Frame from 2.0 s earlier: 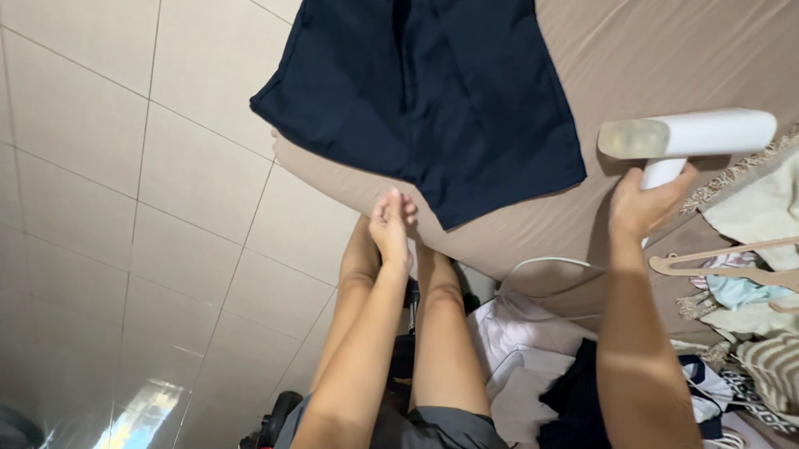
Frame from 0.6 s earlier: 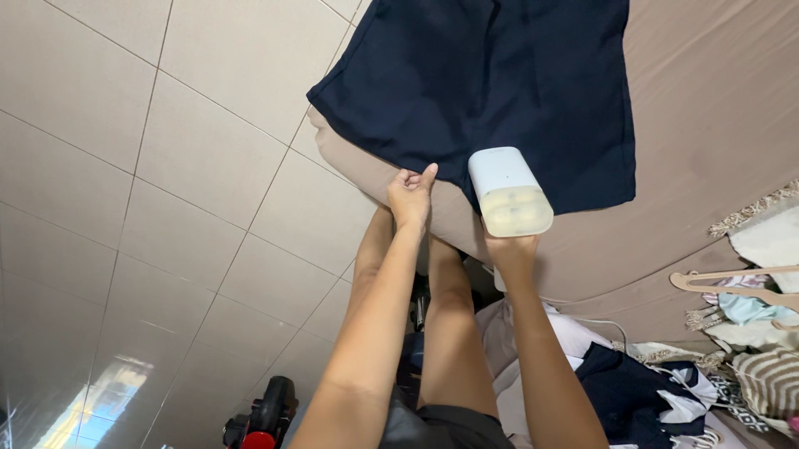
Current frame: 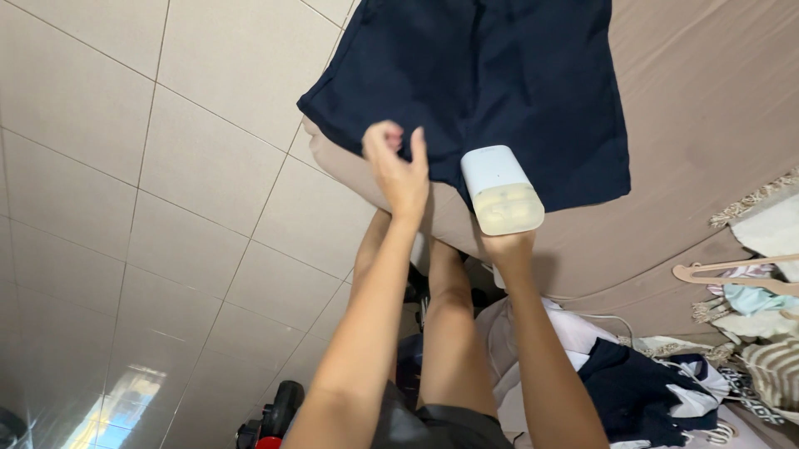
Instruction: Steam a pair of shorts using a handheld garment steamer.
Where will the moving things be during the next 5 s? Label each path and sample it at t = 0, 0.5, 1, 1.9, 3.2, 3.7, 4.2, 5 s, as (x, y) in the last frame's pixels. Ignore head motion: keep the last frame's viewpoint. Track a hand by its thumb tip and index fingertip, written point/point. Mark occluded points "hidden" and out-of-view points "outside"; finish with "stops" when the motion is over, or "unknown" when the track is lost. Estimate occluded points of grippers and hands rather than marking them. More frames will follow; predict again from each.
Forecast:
white handheld garment steamer: (502, 192) (506, 195) (518, 193) (517, 222) (506, 130) (510, 156) (537, 222) (499, 198)
left hand: (419, 130)/(397, 135) (462, 93)/(444, 95) (456, 94)/(440, 99) (455, 94)/(439, 100) (441, 90)/(433, 100) (454, 95)/(441, 98) stops
right hand: (483, 214)/(485, 203) (485, 211)/(498, 201) (501, 212)/(512, 201) (504, 247)/(505, 233) (479, 157)/(492, 142) (488, 176)/(498, 161) (518, 235)/(520, 223) (483, 218)/(489, 205)

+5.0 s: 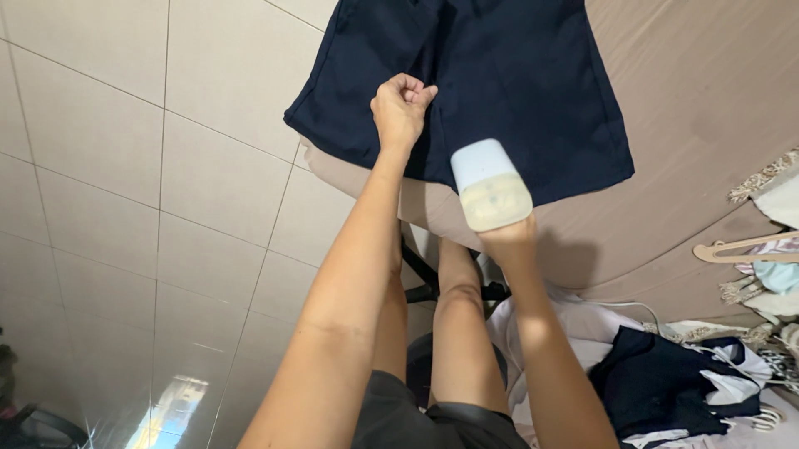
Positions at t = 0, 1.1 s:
white handheld garment steamer: (491, 187) (494, 129)
left hand: (433, 87)/(421, 93) (409, 51)/(396, 57)
right hand: (477, 209)/(481, 194) (468, 149)/(478, 147)

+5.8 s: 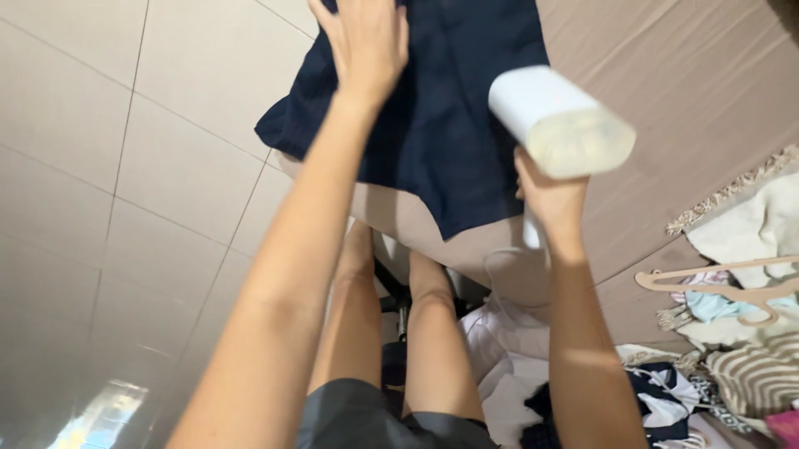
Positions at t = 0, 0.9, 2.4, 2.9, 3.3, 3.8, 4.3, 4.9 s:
navy blue shorts: hidden (422, 105) hidden hidden hidden (454, 125) (446, 128) (449, 134)
white handheld garment steamer: (559, 125) (545, 123) (552, 103) (569, 222) (573, 238) (552, 144) (563, 97) (555, 107)
right hand: (518, 152)/(528, 148) (521, 148)/(525, 150) (522, 130)/(535, 116) (538, 238)/(545, 229) (544, 256)/(555, 239) (522, 172)/(530, 158) (528, 124)/(537, 124) (533, 134)/(533, 121)

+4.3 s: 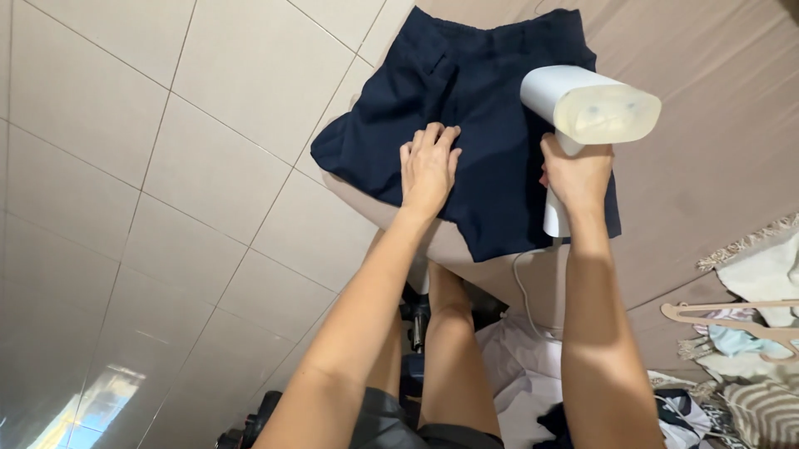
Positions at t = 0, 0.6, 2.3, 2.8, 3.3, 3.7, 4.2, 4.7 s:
navy blue shorts: (468, 135) (471, 141) hidden hidden (481, 142) (461, 160) (529, 167) (732, 152)
white handheld garment steamer: (587, 110) (585, 125) (655, 240) (638, 260) (776, 269) outside stops
left hand: (458, 152)/(458, 128) (452, 162)/(459, 98) unknown
right hand: (550, 135)/(558, 136) (555, 145)/(554, 132) (555, 250)/(558, 242) (559, 269)/(559, 259) (629, 273)/(662, 264) (613, 271)/(622, 271) (698, 246)/(714, 240) (731, 265)/(797, 259)

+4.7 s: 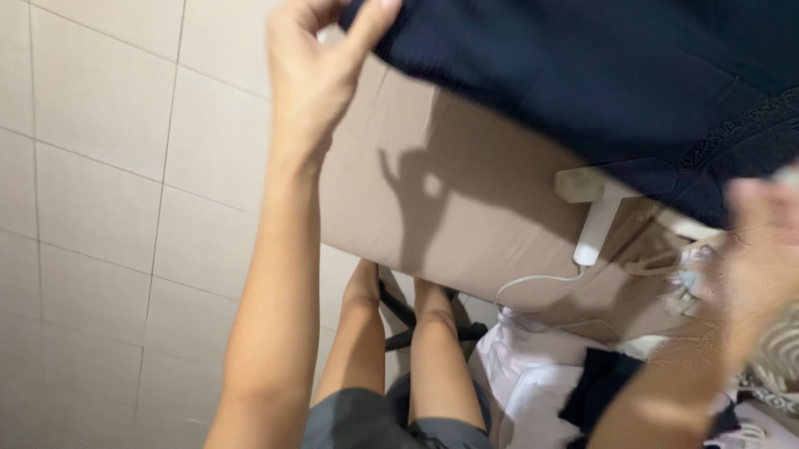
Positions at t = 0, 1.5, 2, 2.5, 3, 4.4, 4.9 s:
navy blue shorts: (599, 75) (468, 116) (460, 109) (467, 120) (461, 118) (439, 117) (449, 120)
white handheld garment steamer: (612, 190) (634, 180) (614, 200) (475, 249) (460, 234) (431, 204) (402, 177)
left hand: (381, 5)/(371, 26) (361, 169)/(313, 154) (359, 182)/(323, 167) (370, 159)/(344, 137) (375, 145)/(345, 122) (364, 126)/(354, 113) (364, 128)/(346, 111)
right hand: (658, 182)/(714, 161) (587, 221)/(634, 219) (598, 207)/(625, 195) (490, 262)/(497, 253) (478, 243)/(475, 234) (431, 220)/(435, 220) (391, 193)/(397, 196)

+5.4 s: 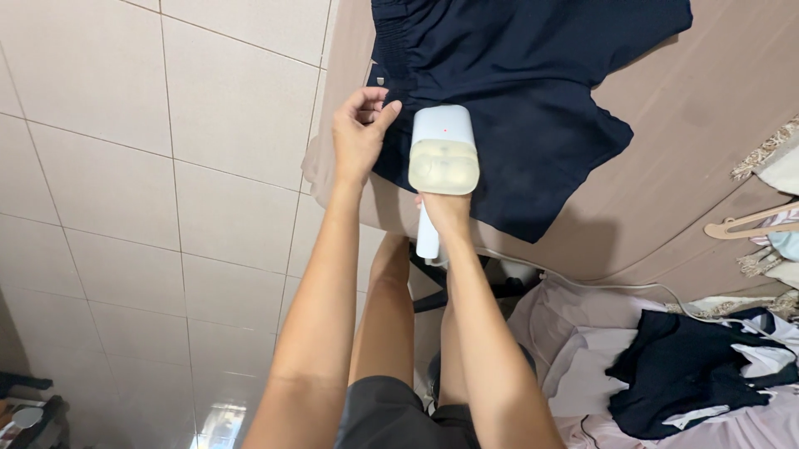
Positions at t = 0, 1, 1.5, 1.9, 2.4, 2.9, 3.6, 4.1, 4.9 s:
navy blue shorts: (512, 82) (507, 82) (500, 83) (495, 79) (500, 82) (494, 82) (479, 82) (492, 83) (495, 81)
white handheld garment steamer: (443, 152) (464, 154) (500, 172) (498, 163) (450, 145) (547, 180) (504, 215) (413, 162) (459, 184)
left hand: (398, 104)/(389, 96) (390, 98)/(384, 91) (381, 93)/(376, 88) (380, 95)/(374, 87) (387, 98)/(368, 89) (376, 92)/(360, 88) (366, 133)/(352, 132) (368, 130)/(356, 124) (354, 128)/(349, 124)
right hand: (423, 168)/(429, 165) (434, 163)/(431, 173) (469, 174)/(465, 180) (465, 168)/(463, 173) (422, 156)/(423, 164) (513, 182)/(512, 189) (478, 222)/(476, 232) (395, 182)/(396, 190) (429, 192)/(426, 199)

